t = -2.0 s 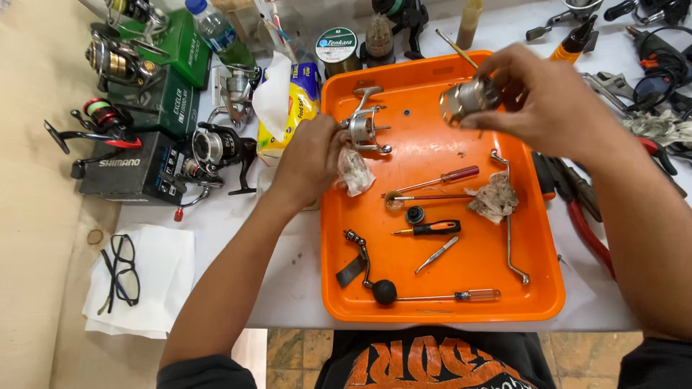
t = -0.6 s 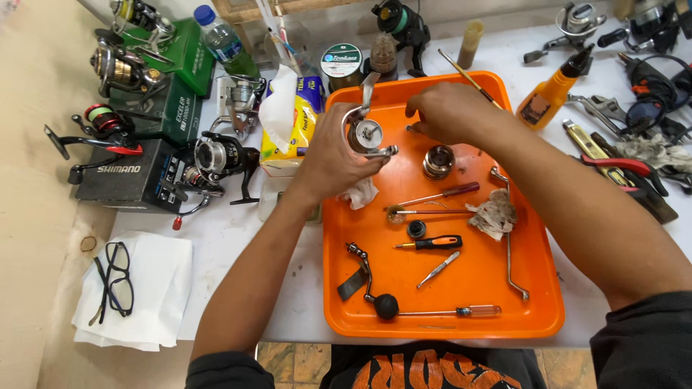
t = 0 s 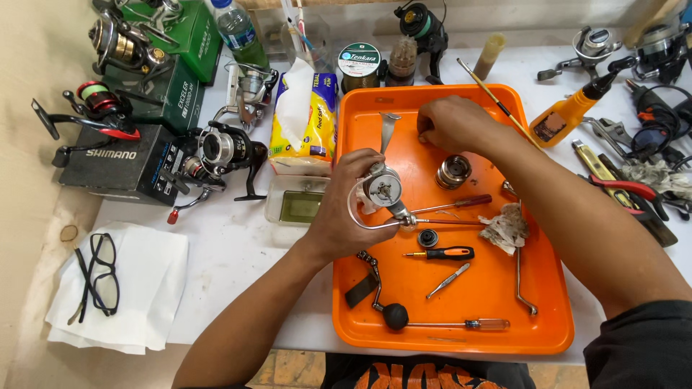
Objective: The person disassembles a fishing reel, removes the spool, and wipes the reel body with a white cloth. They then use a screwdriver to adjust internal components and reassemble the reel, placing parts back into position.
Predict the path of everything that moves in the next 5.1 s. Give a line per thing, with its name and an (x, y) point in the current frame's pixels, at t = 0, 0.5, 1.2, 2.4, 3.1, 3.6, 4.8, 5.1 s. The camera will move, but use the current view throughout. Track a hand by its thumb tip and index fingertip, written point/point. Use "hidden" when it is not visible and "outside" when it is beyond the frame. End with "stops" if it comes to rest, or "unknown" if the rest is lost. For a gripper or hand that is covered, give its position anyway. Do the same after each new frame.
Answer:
silver fishing reel body: (382, 187) (385, 192) (399, 218) (399, 215) (391, 201) (393, 207) (400, 215) (403, 222)
silver reel spool: (454, 171) (454, 171) (454, 171) (454, 171) (456, 172) (450, 160) (417, 202) (422, 209)
left hand: (400, 222)/(380, 160) (412, 217)/(383, 167) (406, 227)/(409, 185) (417, 237)/(406, 182) (419, 229)/(393, 165) (423, 227)/(401, 171) (429, 231)/(415, 178) (434, 236)/(422, 181)
right hand: (426, 139)/(426, 133) (444, 216)/(446, 203) (437, 229)/(438, 219) (422, 221)/(418, 208) (458, 170)/(461, 145) (460, 173)/(452, 135) (432, 214)/(430, 186) (441, 235)/(428, 172)

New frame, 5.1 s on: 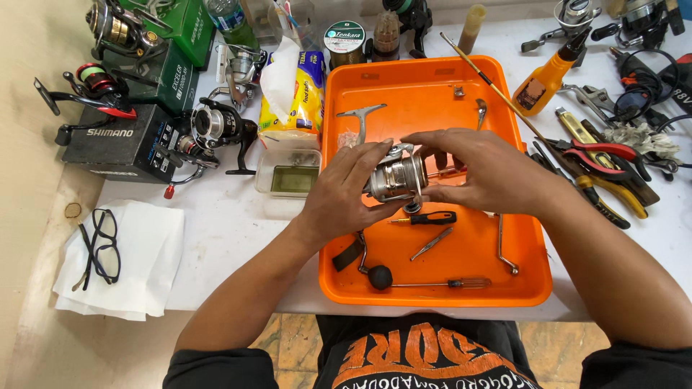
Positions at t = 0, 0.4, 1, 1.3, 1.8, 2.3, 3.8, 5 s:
silver fishing reel body: (379, 180) (374, 180) (362, 173) (351, 165) (360, 175) (357, 174) (366, 183) (379, 186)
silver reel spool: (404, 176) (402, 176) (391, 172) (380, 159) (363, 147) (359, 143) (372, 155) (408, 181)
round black and silver drag knob: (412, 207) (412, 207) (412, 207) (412, 207) (412, 207) (412, 205) (399, 210) (435, 170)
left hand: (411, 195)/(394, 138) (408, 200)/(387, 139) (393, 193)/(366, 134) (386, 186)/(355, 127) (339, 188)/(382, 150) (329, 180)/(382, 144) (335, 191)/(395, 156) (411, 216)/(394, 152)
right hand: (418, 194)/(404, 134) (429, 179)/(413, 148) (430, 180)/(426, 166) (417, 196)/(438, 189) (431, 211)/(407, 195) (423, 211)/(430, 194) (394, 221)/(408, 203) (456, 170)/(442, 163)

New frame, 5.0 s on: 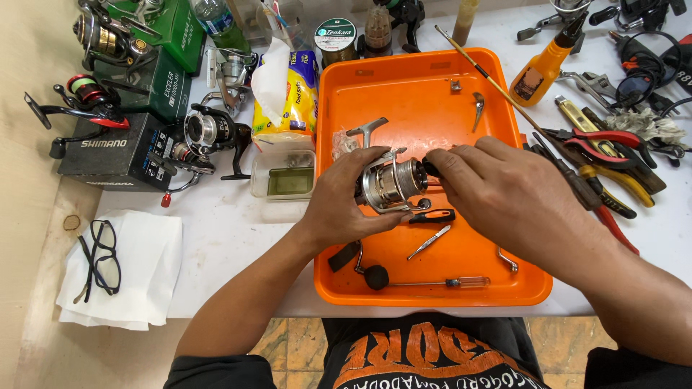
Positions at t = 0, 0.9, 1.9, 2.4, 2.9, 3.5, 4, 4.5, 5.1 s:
silver fishing reel body: (374, 186) (370, 186) (368, 188) (360, 185) stops
silver reel spool: (403, 179) (401, 179) (397, 184) (391, 181) stops
round black and silver drag knob: (429, 168) (422, 172) (417, 180) (406, 180) (407, 173) (404, 176) stops
left hand: (407, 215)/(387, 150) (400, 217)/(384, 149) (398, 201)/(382, 147) (389, 215)/(373, 144) (389, 204)/(372, 142) (386, 205)/(371, 142) (390, 204)/(375, 146) (388, 203)/(375, 146) (385, 200)/(374, 146)
right hand: (451, 167)/(437, 160) (435, 180)/(421, 162) (422, 173)/(423, 189) (416, 180)/(413, 163) (409, 183)/(417, 167) (406, 187)/(411, 164) (410, 173)/(422, 165) (410, 167)/(429, 210) (412, 169)/(425, 213)

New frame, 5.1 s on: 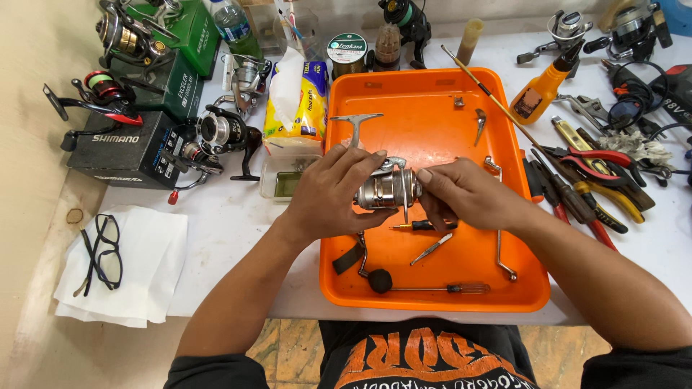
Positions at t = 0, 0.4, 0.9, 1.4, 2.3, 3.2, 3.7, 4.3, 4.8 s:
left hand: (394, 205)/(387, 153) (398, 212)/(385, 149) (396, 206)/(385, 148) (400, 214)/(385, 150) stops
right hand: (421, 177)/(431, 219) (416, 189)/(416, 165) (420, 180)/(422, 165) (422, 183)/(426, 176) (416, 206)/(408, 168) (427, 191)/(425, 184) (422, 194)/(421, 170) (413, 189)/(433, 202) (410, 191)/(432, 198)

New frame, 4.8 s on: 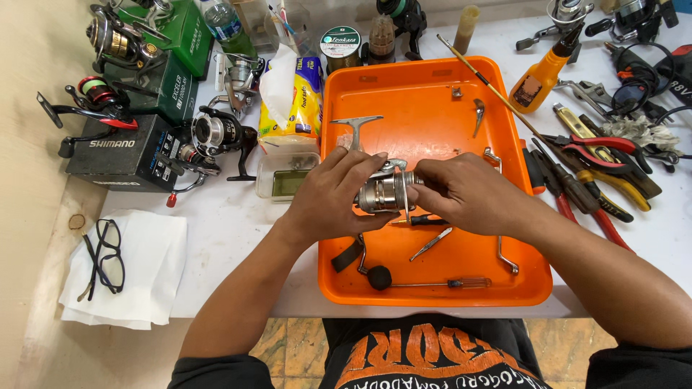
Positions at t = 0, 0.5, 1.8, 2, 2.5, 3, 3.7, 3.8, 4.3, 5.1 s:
silver fishing reel body: (372, 192) (370, 188) (299, 149) (308, 154) (382, 155) (381, 170) (375, 166) (374, 164) (374, 174) (379, 193)
silver reel spool: (402, 189) (400, 184) (274, 116) (280, 126) (373, 131) (373, 146) (361, 134) (360, 132) (357, 136) (377, 155)
round black and silver drag knob: (417, 180) (416, 178) (264, 97) (269, 112) (367, 121) (368, 135) (355, 119) (354, 119) (348, 121) (376, 140)
crumpled white cloth: (345, 142) (345, 142) (359, 153) (388, 141) (412, 153) (414, 162) (387, 189) (387, 178) (443, 122) (435, 164)
left hand: (399, 209)/(388, 154) (400, 210)/(385, 148) (243, 138)/(314, 113) (263, 154)/(321, 108) (363, 152)/(414, 140) (373, 170)/(397, 151) (358, 141)/(417, 137) (369, 148)/(428, 131) (341, 143)/(393, 134) (343, 150)/(415, 141)
right hand: (405, 187)/(428, 193) (410, 183)/(432, 193) (372, 161)/(378, 154) (407, 153)/(403, 145) (411, 180)/(408, 188) (410, 185)/(413, 186) (393, 200)/(397, 202) (396, 195)/(392, 191) (443, 144)/(444, 134) (407, 202)/(416, 194)

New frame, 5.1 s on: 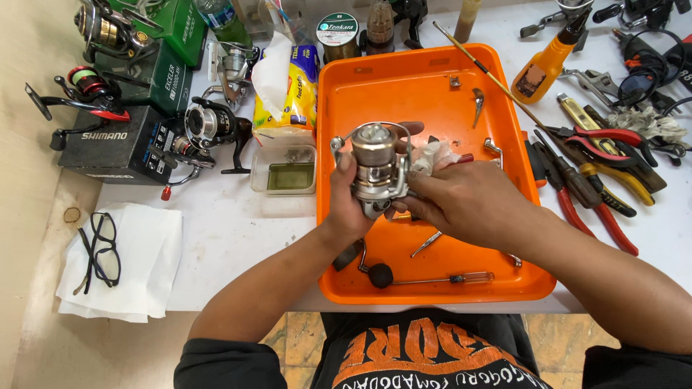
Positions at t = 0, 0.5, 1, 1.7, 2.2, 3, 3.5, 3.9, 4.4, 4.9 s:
silver fishing reel body: (375, 189) (370, 188) (441, 98) (416, 122) (393, 143) (407, 139) (402, 183) (408, 196) (419, 212) (406, 203)
silver reel spool: (373, 149) (368, 143) (413, 67) (397, 88) (381, 106) (380, 120) (376, 175) hidden hidden hidden
crumpled white cloth: (432, 159) (419, 164) (436, 155) (429, 164) (429, 169) (438, 165) (445, 185) (455, 153) (410, 185) (419, 180)
left hand: (337, 145)/(412, 135) (342, 141)/(404, 147) (430, 187)/(427, 136) (400, 160)/(396, 167) (390, 168)/(396, 169) (431, 179)/(411, 177) (422, 200)/(411, 135) (423, 212)/(417, 144) (431, 219)/(433, 156) (423, 216)/(421, 151)
right hand: (404, 198)/(414, 189) (415, 164)/(422, 157) (442, 159)/(425, 154) (430, 171)/(410, 154) (426, 175)/(420, 161) (435, 168)/(435, 163) (447, 188)/(441, 185) (471, 160)/(458, 130) (423, 193)/(415, 185) (440, 193)/(409, 187)

